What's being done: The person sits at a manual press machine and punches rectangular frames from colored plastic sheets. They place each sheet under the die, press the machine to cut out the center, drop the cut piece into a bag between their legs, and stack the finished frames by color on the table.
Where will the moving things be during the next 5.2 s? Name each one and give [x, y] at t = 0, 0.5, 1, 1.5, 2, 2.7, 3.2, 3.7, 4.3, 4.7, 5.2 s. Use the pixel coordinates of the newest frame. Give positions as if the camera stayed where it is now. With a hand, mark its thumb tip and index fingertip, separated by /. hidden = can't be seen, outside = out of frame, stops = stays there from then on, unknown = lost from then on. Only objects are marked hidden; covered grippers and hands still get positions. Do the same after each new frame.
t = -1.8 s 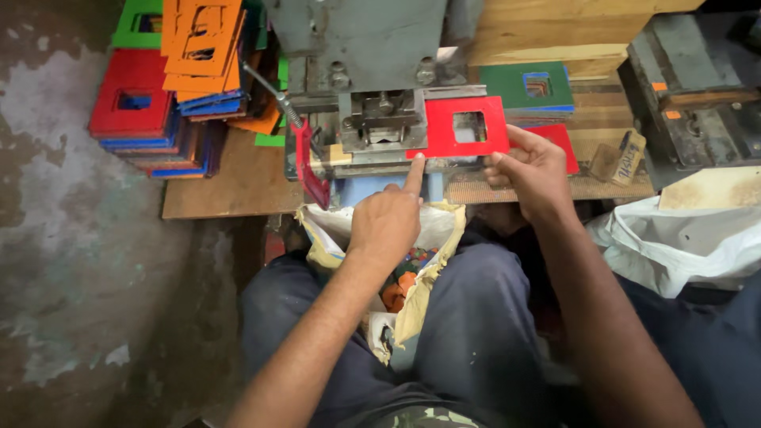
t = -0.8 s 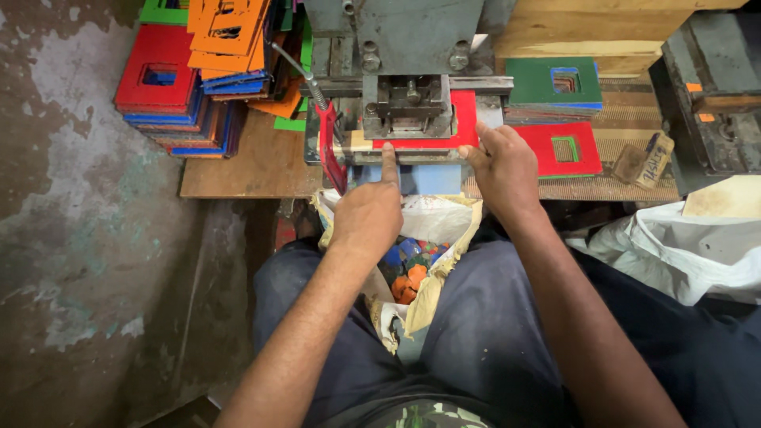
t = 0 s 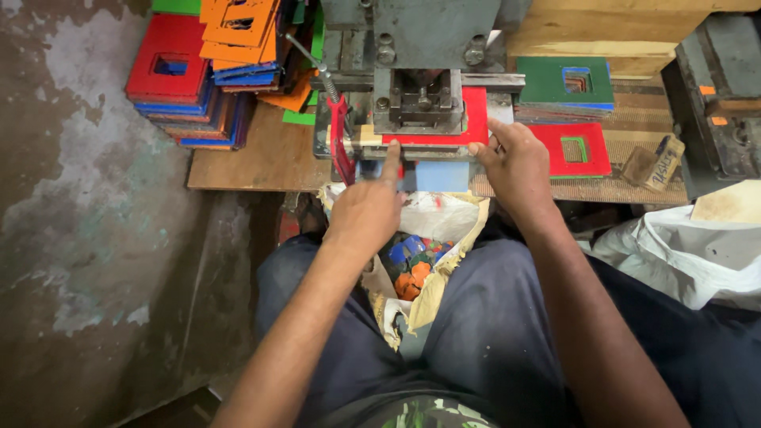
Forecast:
red plastic sheet: [435, 118] [433, 114] [433, 113] [432, 115] [446, 239] [214, 63] outside [239, 3] stops
red plastic sheet: [564, 150] [564, 150] [564, 150] [564, 150] [564, 150] [561, 137] [577, 133] [517, 117] [503, 111] [468, 111] [435, 113]
left hand: [403, 197]/[390, 141] [372, 279]/[366, 250] [369, 278]/[363, 253] [368, 278]/[363, 255] [389, 259]/[394, 244] [172, 100]/[178, 95] [203, 15]/[211, 30] [475, 189]/[475, 146] [440, 188]/[449, 139] [426, 191]/[416, 139] [402, 185]/[378, 138]
right hand: [469, 149]/[486, 119] [475, 125]/[496, 108] [471, 112]/[482, 97] [468, 114]/[476, 98] [496, 228]/[490, 211] [585, 142]/[605, 160] [616, 130]/[616, 151] [565, 132]/[558, 137] [536, 141]/[547, 107] [503, 143]/[519, 112] [467, 142]/[489, 111]

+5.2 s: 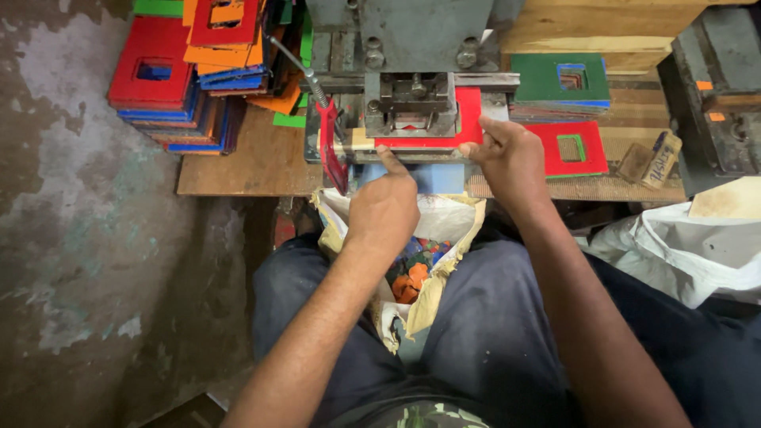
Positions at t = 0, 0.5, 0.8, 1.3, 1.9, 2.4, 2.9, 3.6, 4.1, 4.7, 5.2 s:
red plastic sheet: [429, 120] [429, 120] [429, 119] [429, 123] [427, 119] [428, 118] [433, 125] [215, 211] outside [223, 1] [223, 1]
red plastic sheet: [561, 149] [561, 149] [561, 149] [561, 149] [561, 149] [561, 149] [561, 149] [561, 149] [565, 142] [608, 120] [509, 119]
left hand: [397, 194]/[372, 147] [397, 194]/[373, 145] [396, 194]/[372, 146] [400, 237]/[372, 193] [366, 297]/[353, 283] [368, 296]/[357, 278] [369, 286]/[358, 258] [171, 262]/[180, 254] outside/[200, 6] [257, 80]/[265, 87] [468, 197]/[473, 147]
right hand: [463, 149]/[484, 117] [462, 151]/[483, 116] [463, 151]/[483, 115] [464, 150]/[483, 120] [473, 129]/[481, 115] [471, 127]/[481, 111] [475, 142]/[485, 118] [566, 160]/[581, 149] [591, 143]/[608, 160] [660, 127]/[653, 133] [554, 128]/[548, 127]

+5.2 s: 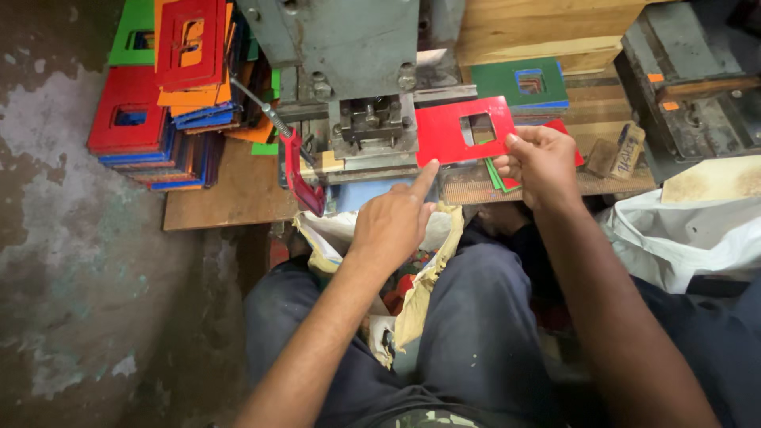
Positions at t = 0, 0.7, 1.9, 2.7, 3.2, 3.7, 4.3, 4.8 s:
red plastic sheet: [466, 131] [432, 131] [390, 137] [391, 138] [389, 135] [389, 135] [415, 205] [208, 247]
left hand: [431, 209]/[431, 161] [400, 215]/[393, 160] [380, 217]/[351, 164] [379, 240]/[358, 183] [350, 306]/[344, 281] [345, 305]/[341, 281] [336, 271]/[336, 249] [149, 293]/[157, 284]
right hand: [510, 135]/[505, 134] [472, 157]/[480, 133] [427, 163]/[441, 140] [426, 165]/[440, 139] [427, 148]/[431, 135] [424, 140]/[426, 128] [460, 199]/[455, 187] [553, 142]/[577, 143]

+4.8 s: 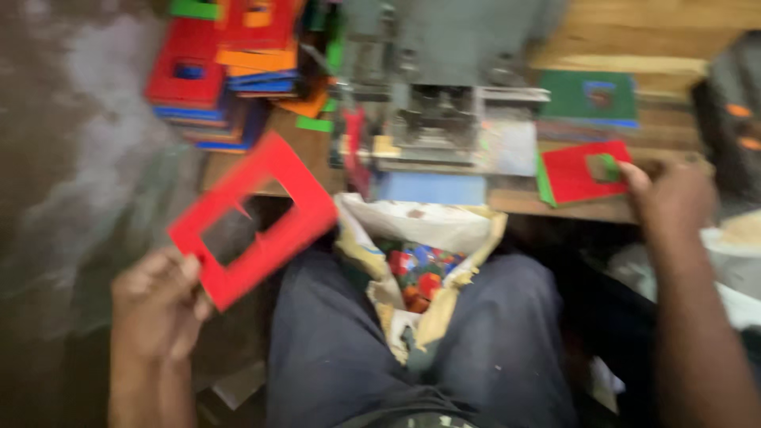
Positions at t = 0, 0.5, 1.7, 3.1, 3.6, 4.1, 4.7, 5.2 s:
red plastic sheet: [253, 220] outside [254, 13] stops
red plastic sheet: [587, 170] [585, 167] [524, 138] [454, 134] stops
left hand: [191, 258]/[199, 250] [227, 4]/[228, 21] [477, 205]/[478, 162] [424, 213]/[401, 156] [414, 213]/[399, 155] [418, 235]/[402, 175] [380, 303]/[379, 276] [381, 300]/[379, 273]
right hand: [619, 168]/[644, 173] [613, 168]/[626, 173] [569, 157]/[568, 147] [490, 168]/[507, 143] [489, 168]/[506, 142] [490, 169]/[507, 143] [493, 148]/[512, 130] [489, 143]/[499, 129]

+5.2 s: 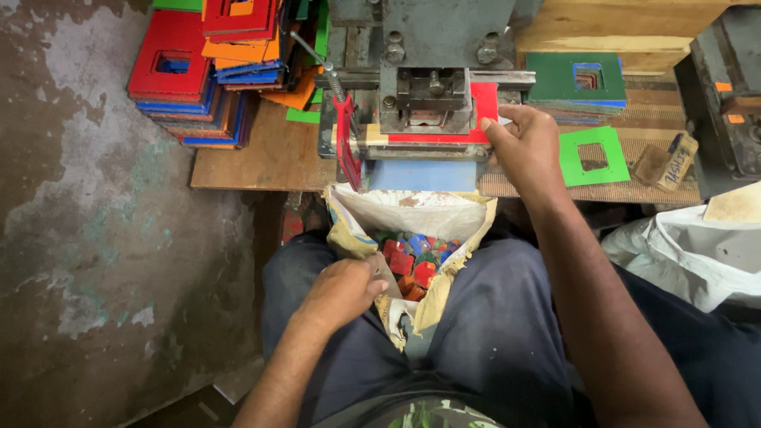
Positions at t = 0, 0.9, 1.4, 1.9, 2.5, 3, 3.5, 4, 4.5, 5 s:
red plastic sheet: [444, 114] [439, 257] [182, 143] outside [249, 1] stops
light green plastic sheet: [583, 157] [583, 157] [580, 154] [589, 145] [539, 129] [514, 119] [453, 117] [446, 118] stops
left hand: [383, 284]/[380, 258] [396, 259]/[403, 253] [127, 194]/[134, 191] outside/[212, 8] [419, 182]/[414, 147] [460, 191]/[463, 141] [415, 194]/[399, 140] [410, 194]/[392, 141] stops
right hand: [484, 123]/[493, 109] [499, 257]/[489, 238] [606, 160]/[638, 167] [623, 138]/[625, 159] [593, 152]/[590, 147] [559, 137]/[561, 129] [497, 137]/[504, 121] [487, 134]/[494, 119] stops

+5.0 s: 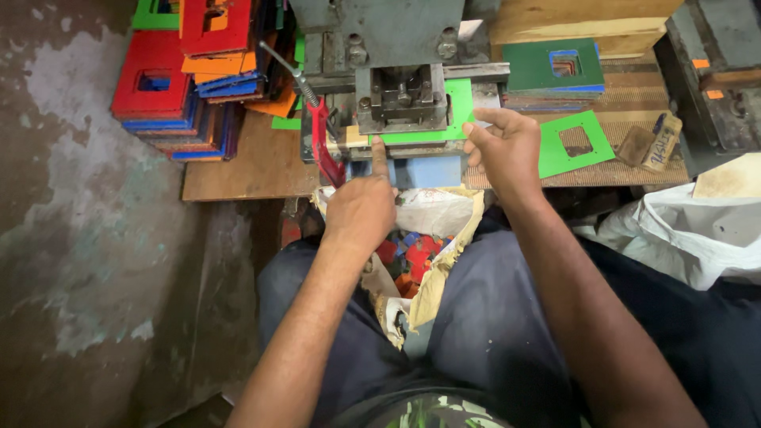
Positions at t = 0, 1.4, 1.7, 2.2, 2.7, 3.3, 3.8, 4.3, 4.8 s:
light green plastic sheet: [421, 114] [419, 110] [420, 112] [457, 204] [367, 235] outside outside stops
light green plastic sheet: [566, 144] [566, 144] [566, 144] [566, 144] [568, 143] [571, 122] [571, 102] [500, 104] [472, 106]
left hand: [394, 192]/[370, 139] [375, 284]/[370, 260] [374, 283]/[368, 266] [396, 250]/[397, 229] [313, 271]/[317, 262] [184, 24]/[188, 30] [328, 131]/[331, 119] [452, 171]/[451, 131] [434, 171]/[419, 134]
right hand: [466, 127]/[472, 112] [457, 112]/[458, 106] [463, 114]/[462, 109] [516, 206]/[509, 192] [589, 143]/[629, 139] [592, 115]/[601, 129] [629, 121]/[628, 117] [553, 111]/[550, 109] [517, 130]/[516, 104]

